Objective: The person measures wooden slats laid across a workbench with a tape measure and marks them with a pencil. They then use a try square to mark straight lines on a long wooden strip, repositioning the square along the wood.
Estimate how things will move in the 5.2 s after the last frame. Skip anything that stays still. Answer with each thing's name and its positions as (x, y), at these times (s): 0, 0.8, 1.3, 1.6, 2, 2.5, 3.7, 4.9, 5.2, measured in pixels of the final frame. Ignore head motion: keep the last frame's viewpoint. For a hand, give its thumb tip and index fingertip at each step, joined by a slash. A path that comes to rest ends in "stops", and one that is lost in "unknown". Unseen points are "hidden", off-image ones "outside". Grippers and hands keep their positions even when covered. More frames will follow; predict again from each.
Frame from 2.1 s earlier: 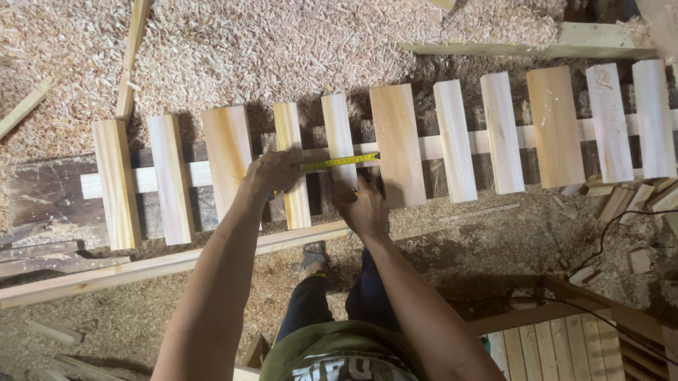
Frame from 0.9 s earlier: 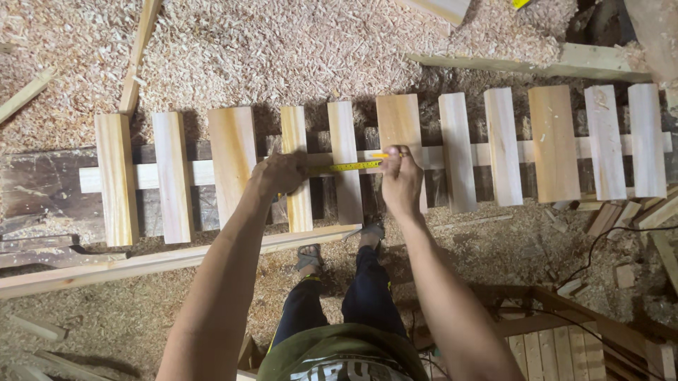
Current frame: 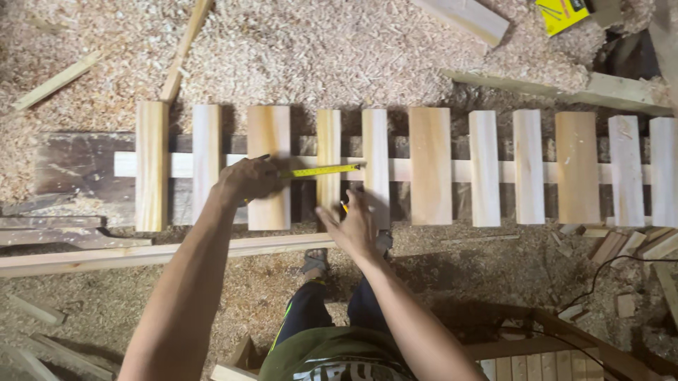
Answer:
yellow tape measure: (284, 175) (277, 178) (280, 177) (280, 178) (279, 178) (281, 177) (230, 181) (237, 175) (238, 175)
yellow pencil: (344, 207) (329, 204) (331, 204) (333, 203) (331, 204) (361, 176) (305, 205) (288, 201) (288, 200)
left hand: (288, 180)/(286, 177) (280, 179)/(298, 171) (281, 176)/(299, 172) (281, 177)/(296, 172) (280, 179)/(297, 174) (284, 177)/(288, 171) (232, 179)/(242, 172) (238, 173)/(246, 167) (239, 173)/(247, 167)
right hand: (324, 206)/(350, 188) (309, 211)/(341, 186) (311, 212)/(341, 187) (311, 211)/(342, 186) (309, 211)/(340, 186) (374, 166)/(363, 172) (282, 202)/(300, 188) (254, 217)/(302, 188) (254, 216)/(302, 186)

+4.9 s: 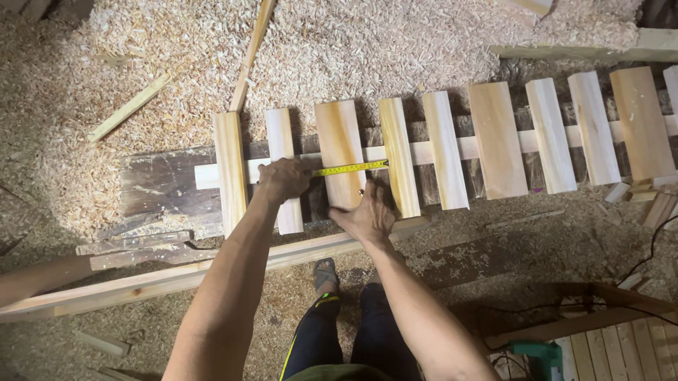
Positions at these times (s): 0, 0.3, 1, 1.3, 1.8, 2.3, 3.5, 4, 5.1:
yellow tape measure: (309, 174) (309, 174) (309, 173) (309, 173) (308, 176) (232, 184) (229, 183) (229, 184) (186, 190)
yellow pencil: (361, 193) (361, 192) (375, 194) (387, 147) (391, 164) (296, 217) (284, 211) hidden (280, 209)
left hand: (312, 171)/(315, 165) (312, 171)/(316, 165) (311, 171)/(307, 168) (312, 171)/(299, 169) (308, 170)/(306, 169) (229, 185)/(236, 184) (228, 181)/(232, 182) (228, 178)/(229, 181) (185, 190)/(191, 189)
right hand: (331, 213)/(372, 179) (330, 212)/(372, 177) (356, 192)/(375, 180) (397, 144)/(390, 146) (406, 153)/(400, 149) (272, 219)/(302, 194) (271, 213)/(294, 189) (294, 184)/(290, 187) (265, 198)/(268, 195)

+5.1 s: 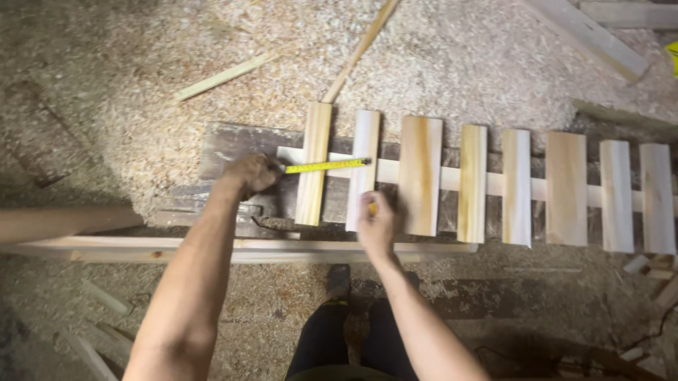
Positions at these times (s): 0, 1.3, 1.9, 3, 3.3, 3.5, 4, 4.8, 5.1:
yellow tape measure: (280, 170) (269, 172) (269, 167) (264, 165) (227, 158) (194, 159) (214, 161) stops
yellow pencil: (372, 210) hidden (367, 207) (310, 205) stops
left hand: (281, 171)/(282, 170) (265, 174)/(268, 177) (262, 166)/(271, 167) (255, 169)/(267, 166) (230, 166)/(240, 167) (194, 165)/(201, 170) (207, 162)/(203, 169) (215, 165)/(200, 167) (207, 164)/(199, 168)
right hand: (361, 195)/(360, 193) (312, 205)/(344, 186) (345, 213)/(377, 199) (290, 207)/(316, 188) stops

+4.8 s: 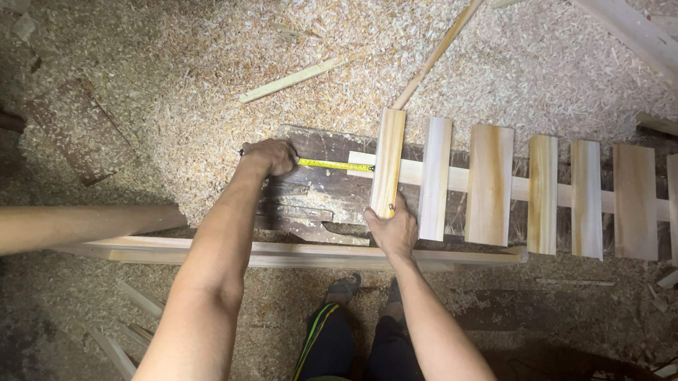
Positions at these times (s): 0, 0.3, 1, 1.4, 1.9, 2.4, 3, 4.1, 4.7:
yellow tape measure: (293, 161) (293, 161) (272, 159) (361, 176) (360, 189) (364, 188) (365, 184) outside outside
yellow pencil: (391, 210) (392, 208) (433, 212) (434, 178) (422, 181) (417, 178) (454, 175) hidden outside
left hand: (293, 165)/(278, 167) (286, 164)/(279, 167) (288, 157)/(286, 162) (391, 189)/(366, 156) (392, 195)/(366, 157) (395, 200)/(373, 161) (399, 198)/(376, 159) outside outside
right hand: (371, 213)/(394, 191) (371, 213)/(394, 192) (424, 201)/(421, 199) (443, 179)/(436, 175) (430, 179)/(424, 176) (423, 178)/(416, 175) (454, 185)/(455, 167) outside outside

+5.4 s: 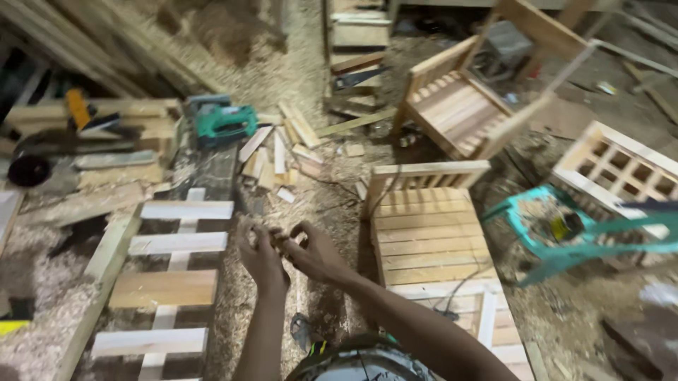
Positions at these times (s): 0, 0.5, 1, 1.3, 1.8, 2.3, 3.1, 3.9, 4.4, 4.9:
yellow tape measure: (275, 242) (241, 183) (207, 168) (200, 170) (203, 175) stops
narrow pale wooden slat: (186, 211) (186, 211) (186, 211) (186, 211) (186, 211) (181, 212) (145, 217) (107, 227) stops
narrow pale slat flecked with sawdust: (178, 243) (178, 243) (178, 243) (178, 243) (178, 243) (166, 244) (119, 245) (86, 254) (97, 255) (101, 254)
wide tan wooden slat: (164, 288) (164, 288) (164, 288) (164, 288) (164, 288) (164, 288) (164, 288) (162, 293) (167, 292) (106, 296)
left hand: (262, 228)/(255, 223) (213, 172)/(223, 174) (200, 191)/(190, 199) (200, 218)/(182, 233) (198, 215)/(164, 243) (197, 218)/(168, 252) (148, 234)/(133, 256) (138, 263)/(102, 289) (156, 277)/(121, 300) (108, 273)/(57, 300)
right hand: (283, 241)/(292, 237) (223, 154)/(227, 159) (184, 153)/(189, 158) (181, 178)/(183, 160) (202, 180)/(180, 166) (183, 203)/(181, 191) (153, 219)/(143, 211) (116, 246)/(108, 227) (136, 265)/(126, 244) (136, 259)/(122, 242)

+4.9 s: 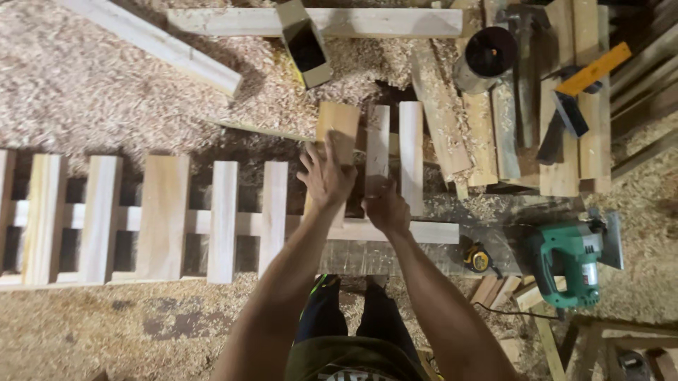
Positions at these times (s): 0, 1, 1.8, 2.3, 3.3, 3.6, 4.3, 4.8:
narrow pale wooden slat: (411, 159) (411, 159) (411, 159) (411, 159) (390, 150) (403, 153) (404, 162) (404, 162)
narrow pale slat flecked with sawdust: (377, 157) (376, 154) (406, 144) (377, 147) (374, 147) (388, 151) hidden hidden
wide tan wooden slat: (332, 162) (337, 157) (335, 159) (334, 160) (342, 152) (365, 154) (369, 158) (369, 158)
narrow pale wooden slat: (273, 218) (273, 218) (273, 218) (273, 218) (273, 218) (273, 218) (267, 222) (290, 199)
narrow pale wooden slat: (222, 222) (222, 222) (222, 222) (222, 222) (222, 222) (222, 222) (222, 222) (235, 202)
left hand: (353, 172)/(326, 132) (361, 158)/(330, 132) (357, 159)/(327, 134) (356, 159)/(327, 133) (358, 149)/(333, 127) (379, 157)/(357, 122) (299, 177)/(280, 155) (250, 201)/(228, 192)
right hand: (368, 198)/(391, 173) (365, 184)/(383, 193) (402, 186)/(415, 181) (376, 187)/(377, 201) (366, 178)/(401, 177) (378, 179)/(409, 175) (330, 207)/(339, 195) (266, 227)/(292, 207)

